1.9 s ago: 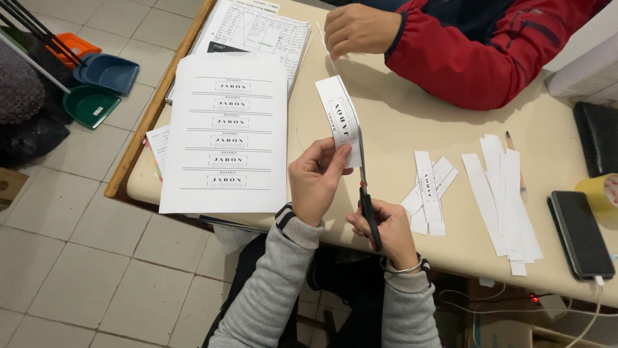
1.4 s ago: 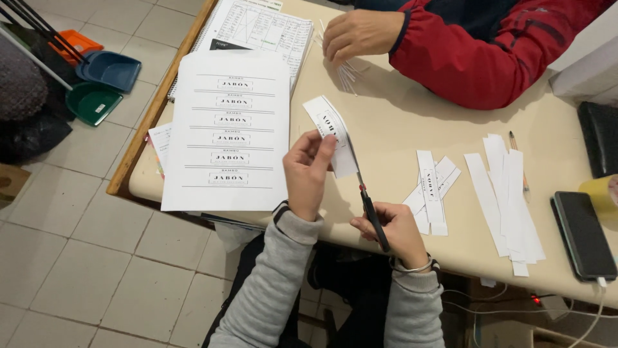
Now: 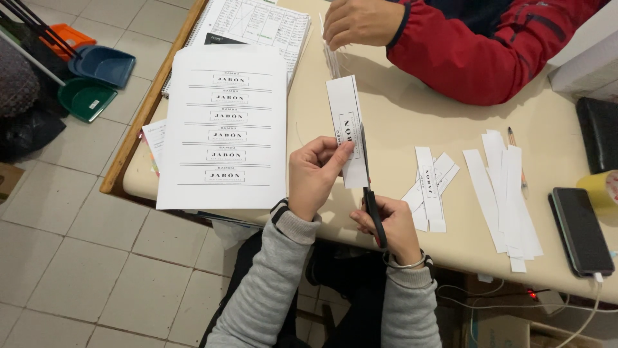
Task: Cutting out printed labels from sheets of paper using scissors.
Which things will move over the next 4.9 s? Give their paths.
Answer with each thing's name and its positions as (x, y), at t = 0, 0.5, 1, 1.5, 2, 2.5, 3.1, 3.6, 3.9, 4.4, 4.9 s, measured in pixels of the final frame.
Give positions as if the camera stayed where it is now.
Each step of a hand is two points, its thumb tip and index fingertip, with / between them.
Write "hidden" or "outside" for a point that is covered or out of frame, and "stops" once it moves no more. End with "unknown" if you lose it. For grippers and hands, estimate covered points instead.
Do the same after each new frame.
printed JABON label strip: (348, 131) (347, 130) (335, 139) (356, 157) (361, 160) (362, 163) (351, 166) stops
left hand: (349, 146)/(349, 147) (349, 145)/(348, 149) (331, 134)/(333, 140) (356, 150)/(354, 155) (362, 154)/(360, 162) (362, 155)/(359, 160) (353, 147)/(351, 153) stops
right hand: (352, 212)/(362, 218) (352, 210)/(362, 216) (349, 214)/(361, 222) (351, 214)/(355, 206) (350, 214)/(352, 198) (354, 210)/(355, 193) (350, 217)/(350, 206) stops

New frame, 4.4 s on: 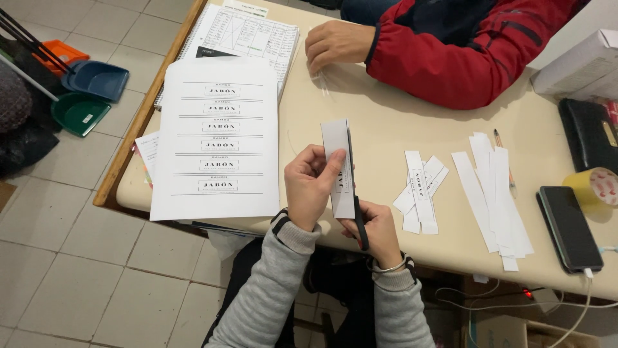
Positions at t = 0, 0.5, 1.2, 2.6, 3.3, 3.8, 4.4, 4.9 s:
black and red scissors: (354, 191) (355, 191) (361, 189) (360, 188) (359, 186) (357, 186) (424, 178) (420, 183)
printed JABON label strip: (339, 169) (339, 169) (346, 173) (347, 174) (345, 174) (344, 175) (335, 162) (367, 196)
left hand: (341, 153)/(340, 160) (342, 154)/(340, 160) (349, 156)/(347, 162) (349, 157)/(347, 164) (347, 156)/(346, 161) (347, 156)/(345, 162) (338, 154)/(337, 159) (375, 178)/(373, 177)
right hand: (341, 217)/(341, 212) (341, 217)/(341, 212) (348, 216)/(347, 210) (349, 214)/(345, 208) (349, 213)/(347, 210) (348, 214)/(346, 211) (387, 190)/(385, 196) (375, 201)/(381, 194)

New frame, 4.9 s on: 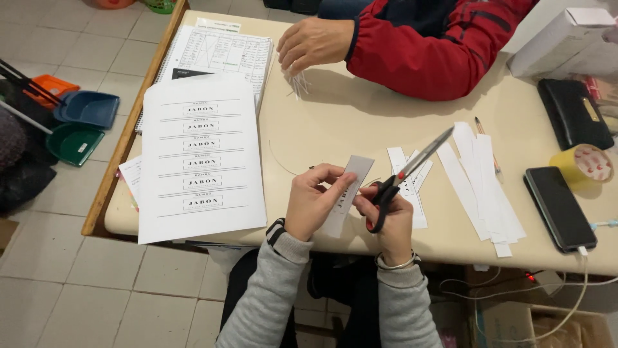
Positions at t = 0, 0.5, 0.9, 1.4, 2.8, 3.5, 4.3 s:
black and red scissors: (400, 177) (401, 177) (472, 175) (460, 168) (460, 162) (451, 153) (454, 151)
printed JABON label strip: (347, 195) (354, 195) (430, 179) (409, 177) (413, 179) (406, 176) (391, 180)
small pile of printed labels: (410, 188) (410, 188) (410, 188) (410, 188) (410, 188) (414, 184) (397, 195)
thin paper sliver: (361, 187) (362, 186) (363, 185) (313, 168) (316, 137) stops
curved paper sliver: (279, 162) (279, 162) (279, 162) (289, 170) (307, 120) (307, 120) hidden
left hand: (351, 177)/(350, 177) (360, 182)/(359, 178) (366, 217)/(364, 202) (325, 202)/(307, 175) (397, 174)/(391, 152) (405, 183)/(396, 163) (399, 172)/(398, 161)
right hand: (358, 200)/(364, 192) (360, 200)/(365, 195) (425, 186)/(431, 182) (412, 183)/(420, 178) (440, 187)/(446, 190) (429, 178)/(428, 179) (440, 179)/(440, 184)

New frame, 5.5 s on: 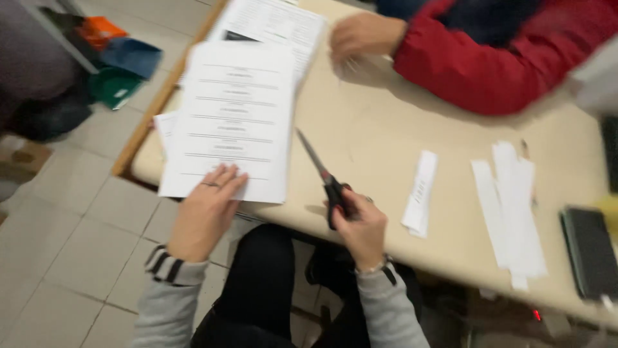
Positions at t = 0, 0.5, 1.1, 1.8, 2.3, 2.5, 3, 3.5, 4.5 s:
black and red scissors: (326, 178) (326, 167) (325, 167) (333, 162) (331, 164) (332, 164) (336, 165) stops
sheet of JABON labels: (233, 121) (223, 105) (204, 105) (199, 105) (191, 107) (197, 107) (196, 103) (187, 103) (222, 117)
stack of printed sheets: hidden (252, 146) (217, 122) (213, 120) (207, 122) (211, 123) (234, 128) stops
left hand: (235, 200)/(242, 175) (191, 159)/(194, 165) (165, 153)/(178, 150) (161, 153)/(176, 151) (154, 155)/(172, 149) (158, 155)/(176, 149) (159, 155)/(175, 149) (152, 160)/(165, 152) (227, 184)/(226, 179)
right hand: (337, 206)/(342, 190) (336, 196)/(347, 189) (340, 197)/(345, 187) (349, 192)/(348, 179) (348, 193)/(348, 181) (349, 194)/(348, 181) (353, 193)/(352, 180) stops

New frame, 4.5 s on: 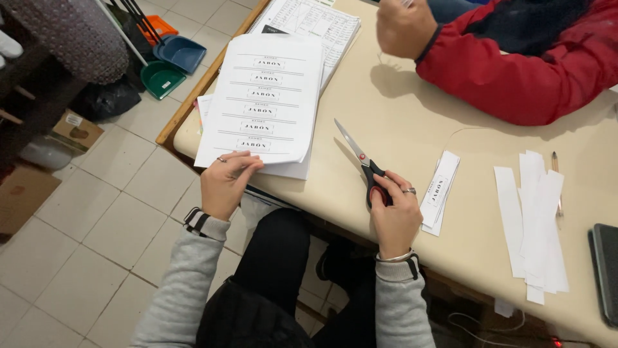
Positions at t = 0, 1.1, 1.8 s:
sheet of JABON labels: (262, 102) (255, 101) (269, 143)
left hand: (257, 164)/(257, 160) (194, 152)/(190, 145) (238, 174)/(224, 166)
right hand: (377, 188)/(378, 176) (379, 186)/(392, 169) (376, 188)/(387, 184)

